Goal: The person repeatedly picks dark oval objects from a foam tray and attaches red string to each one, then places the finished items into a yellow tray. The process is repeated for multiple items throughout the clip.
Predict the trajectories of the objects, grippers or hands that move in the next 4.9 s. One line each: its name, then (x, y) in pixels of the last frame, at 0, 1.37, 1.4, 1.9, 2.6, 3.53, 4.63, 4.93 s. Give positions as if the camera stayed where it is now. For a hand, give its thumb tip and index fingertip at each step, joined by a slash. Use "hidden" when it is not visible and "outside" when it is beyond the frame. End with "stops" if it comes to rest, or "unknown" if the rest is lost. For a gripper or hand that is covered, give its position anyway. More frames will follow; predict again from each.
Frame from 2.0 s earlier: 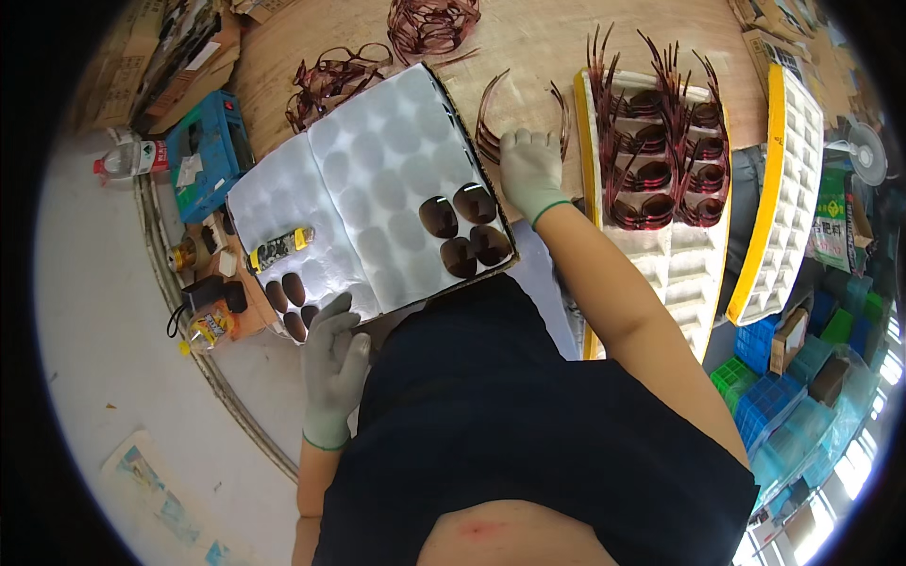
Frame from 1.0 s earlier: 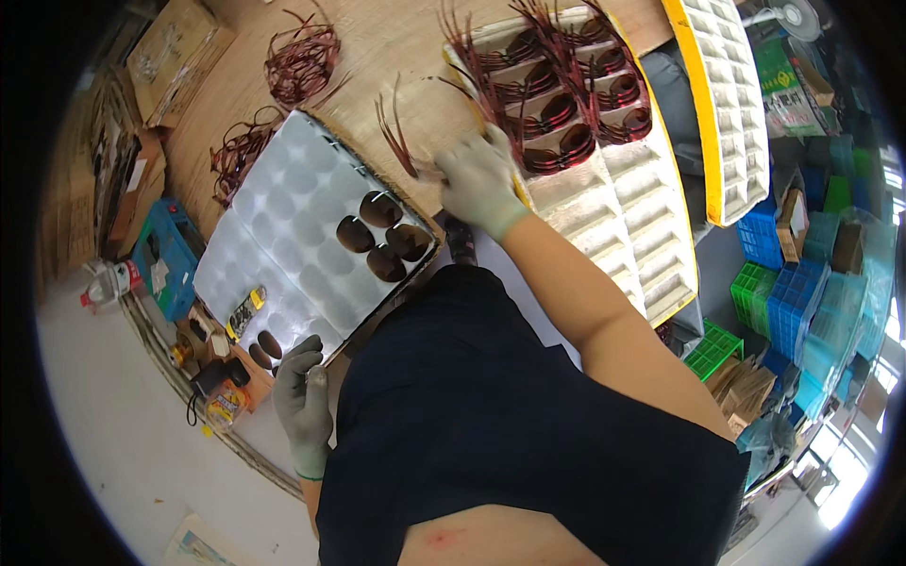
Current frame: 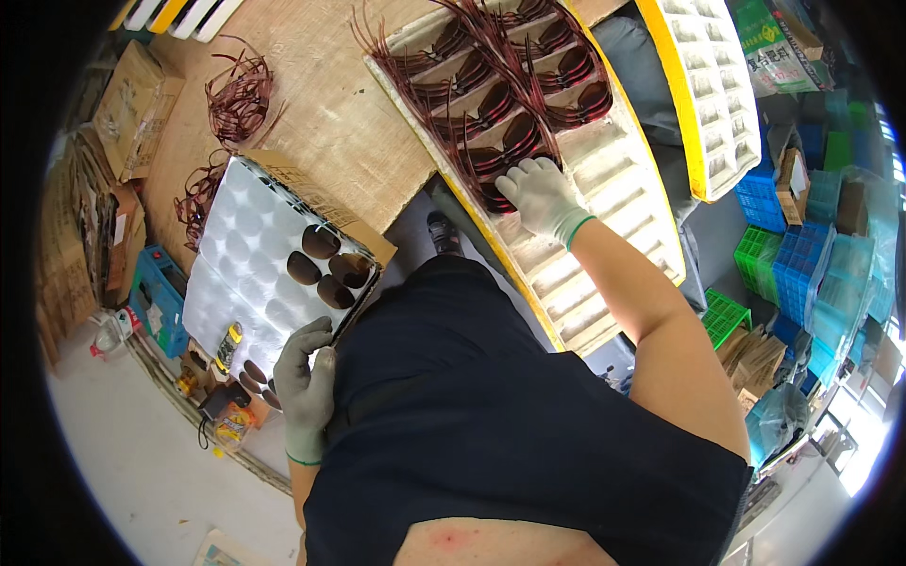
stack of red sunglasses: (512, 190) (457, 98) stops
red sunglasses frame: hidden hidden hidden hidden hidden (189, 241) (259, 411) (263, 418)
dark oval lens: (255, 372) (255, 372) (255, 372) (255, 372) (264, 361) (395, 185) (248, 423) (251, 423)
left hand: (326, 352)/(327, 335) (324, 362)/(321, 345) (324, 364)/(321, 348) (303, 416)/(299, 405) (279, 421)/(277, 412) (168, 238)/(172, 241) (268, 431)/(271, 418) (271, 442)/(279, 433)
right hand: (522, 199)/(507, 186) (556, 139)/(557, 107) (556, 134)/(557, 101) (322, 238)/(308, 212) (276, 357)/(263, 337) (411, 185)/(409, 188) (271, 418)/(254, 397) (264, 414)/(267, 408)

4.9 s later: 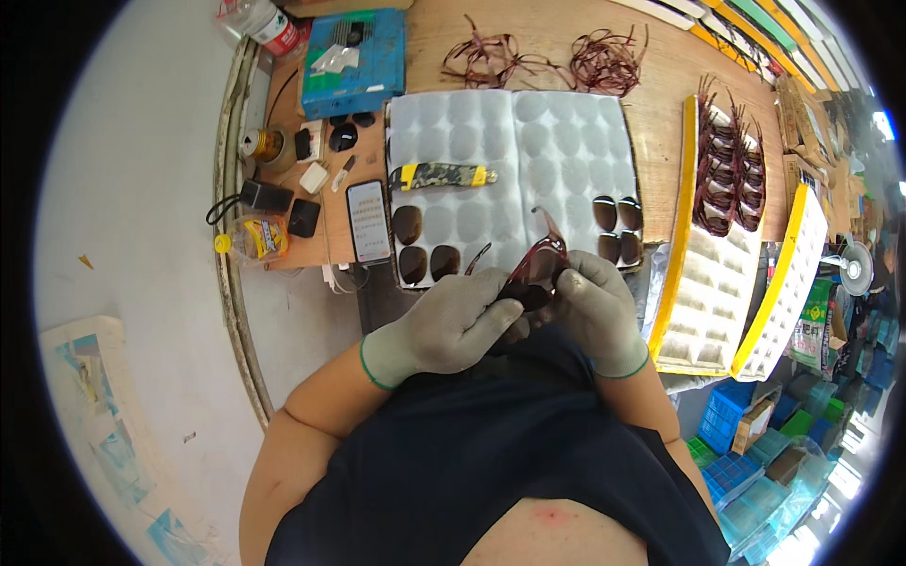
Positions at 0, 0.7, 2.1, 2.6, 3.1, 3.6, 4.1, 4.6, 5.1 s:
red sunglasses frame: (529, 276) (589, 263) (601, 317) (666, 298) (698, 261) (599, 266) (517, 305) (501, 316) (569, 274)
dark oval lens: (544, 269) (604, 244) (614, 311) (666, 293) (702, 280) (599, 291) hidden hidden hidden
dark oval lens: (606, 214) (606, 214) (606, 214) (606, 214) (602, 213) (585, 259) (516, 289) (505, 305) (562, 271)
left hand: (516, 306)/(515, 304) (570, 286)/(584, 268) (577, 348)/(592, 299) (648, 311)/(644, 285) (605, 219)/(583, 201) (567, 256)/(562, 248) (492, 292)/(500, 300) (479, 331)/(474, 311) (558, 274)/(568, 246)
right hand: (557, 275)/(534, 272) (619, 243)/(599, 261) (607, 331)/(588, 337) (667, 313)/(676, 274) (701, 299)/(699, 226) (596, 303)/(581, 271) (529, 326)/(507, 315) (507, 342)/(511, 333) (574, 331)/(553, 297)

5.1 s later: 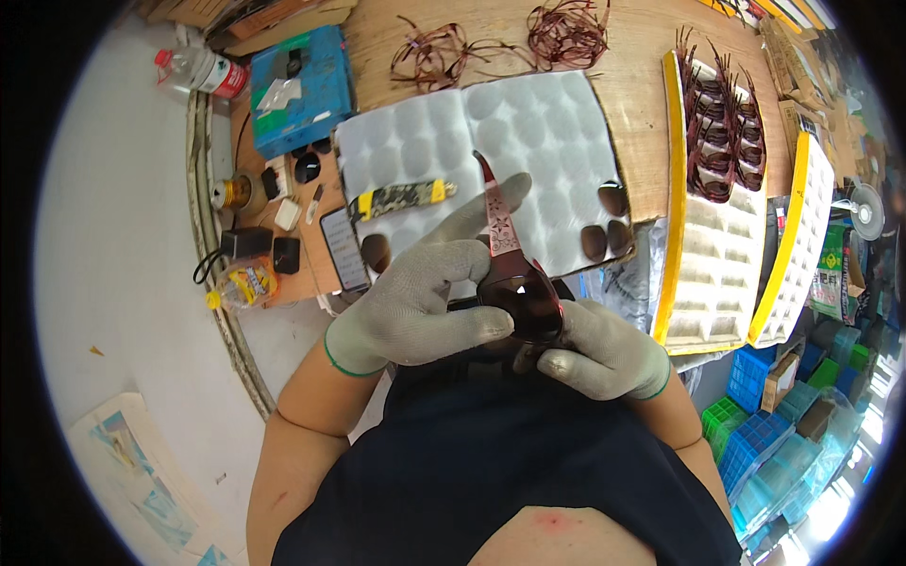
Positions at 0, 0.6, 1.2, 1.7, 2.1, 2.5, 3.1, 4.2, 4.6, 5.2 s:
red sunglasses frame: (527, 308) (635, 176) (647, 174) stops
red sunglasses frame: hidden (450, 15) (425, 291) (436, 344) (472, 288) (569, 294) (503, 295) (592, 319) (686, 299) (645, 265)
dark oval lens: (375, 252) (375, 252) (375, 252) (389, 254) (483, 293) (591, 286) (512, 282) (601, 314) hidden hidden
dark oval lens: (613, 198) (613, 198) (613, 198) (613, 198) (613, 198) (613, 198) (613, 198) (613, 198) (606, 200) (605, 269)
left hand: (509, 316)/(524, 275) (463, 35)/(431, 29) (427, 331)/(424, 310) (423, 364)/(431, 341) (457, 311)/(467, 303) (554, 333)/(559, 309) (496, 326)/(508, 304) (560, 355)/(575, 317) (608, 208)/(587, 187) (621, 280)/(608, 258)
right hand: (542, 365)/(518, 328) (632, 187)/(624, 174) (429, 265)/(429, 245) (398, 261)/(412, 244) (516, 293)/(516, 258) (605, 284)/(582, 294) (537, 265)/(514, 290) (583, 346)/(606, 285) (686, 324)/(690, 291) (639, 306)/(638, 271)

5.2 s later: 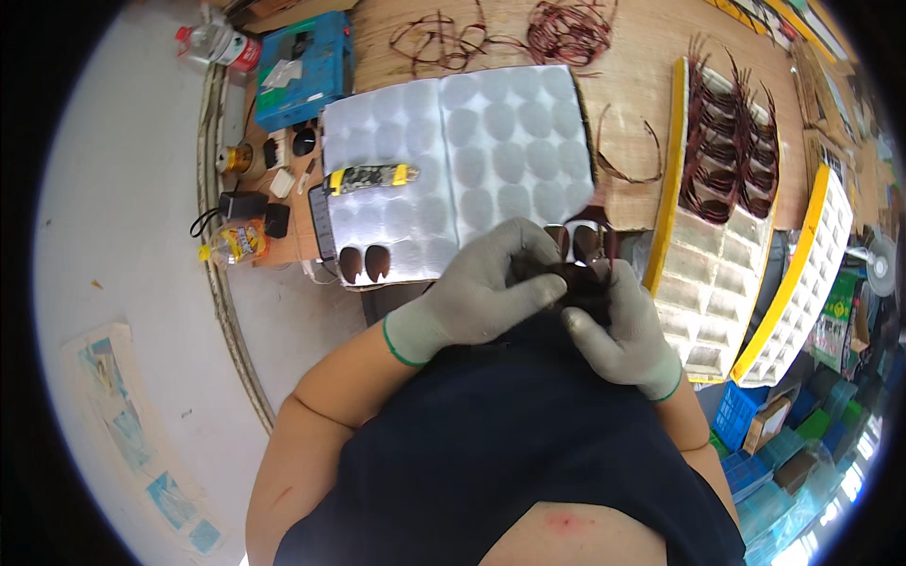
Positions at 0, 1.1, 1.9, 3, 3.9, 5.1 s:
red sunglasses frame: (589, 272) (475, 295) (400, 330) (443, 268) (640, 232) (629, 180)
dark oval lens: (535, 269) (416, 284) (391, 320) (428, 266) hidden hidden
left hand: (551, 282)/(544, 258) (418, 291)/(437, 264) (354, 329)/(380, 317) (399, 294)/(398, 277) (450, 95)/(454, 79) (301, 254)/(296, 239)
right hand: (575, 314)/(580, 278) (454, 344)/(465, 333) (415, 360)/(393, 352) (458, 301)/(461, 281) (627, 222)/(629, 197) (399, 266)/(402, 244)

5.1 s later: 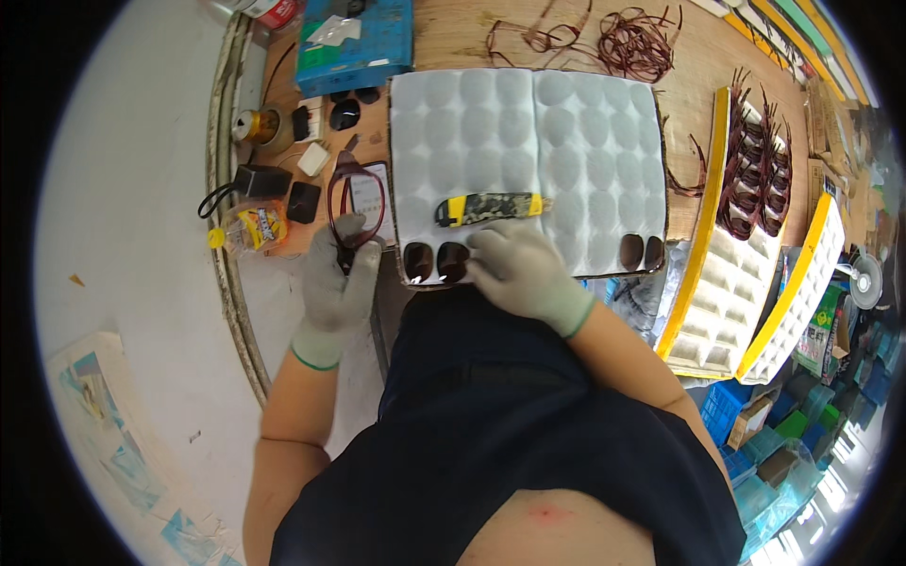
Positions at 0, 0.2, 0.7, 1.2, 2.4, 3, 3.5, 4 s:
red sunglasses frame: (353, 226) (343, 272) (348, 257) (359, 256) (504, 323) (492, 329) (505, 331) (573, 331)
dark oval lens: (453, 260) (454, 259) (509, 197) (510, 161) stops
dark oval lens: (418, 260) (418, 260) (418, 260) (406, 255) (519, 327) (496, 333) (510, 333) (596, 335)
yellow camouflage utility knife: (491, 208) (491, 208) (491, 208) (479, 208) (494, 246) stops
left hand: (368, 245)/(359, 226) (369, 294)/(357, 274) (425, 268)/(380, 240) (416, 265)/(375, 240) (485, 352)/(495, 332) (464, 337)/(475, 344) (480, 350)/(487, 355) (566, 359)/(579, 304)
right hand: (481, 264)/(485, 240) (454, 277)/(467, 244) (513, 204)/(522, 182) (517, 225)/(516, 205) (544, 310)/(527, 323) (528, 319)/(503, 334) (546, 331)/(525, 345) (579, 351)/(560, 349)

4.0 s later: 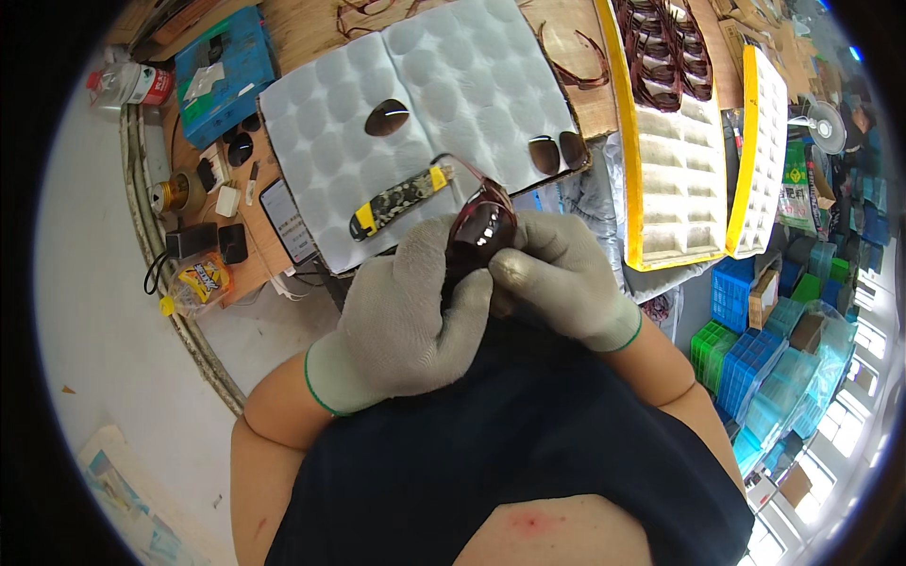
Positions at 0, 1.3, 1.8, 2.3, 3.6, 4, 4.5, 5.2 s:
red sunglasses frame: (476, 243) (580, 220) (657, 134) (577, 170) (505, 173) (482, 179) (463, 192) (412, 250)
dark oval lens: (484, 229) hidden (671, 166) hidden hidden hidden hidden hidden
dark oval lens: (572, 150) (572, 150) (536, 160) (546, 173) (511, 204) (495, 211) (481, 209) (417, 243)
left hand: (479, 277)/(463, 209) (572, 228)/(558, 204) (544, 170)/(521, 143) (553, 168)/(532, 151) (483, 197)/(483, 188) (457, 206)/(456, 192) (455, 218)/(455, 210) (373, 258)/(400, 242)
right hand: (490, 263)/(477, 271) (610, 224)/(592, 211) (674, 197)/(654, 118) (590, 202)/(582, 182) (569, 173)/(576, 143) (599, 165)/(596, 140) (495, 245)/(457, 174) (451, 266)/(416, 259)

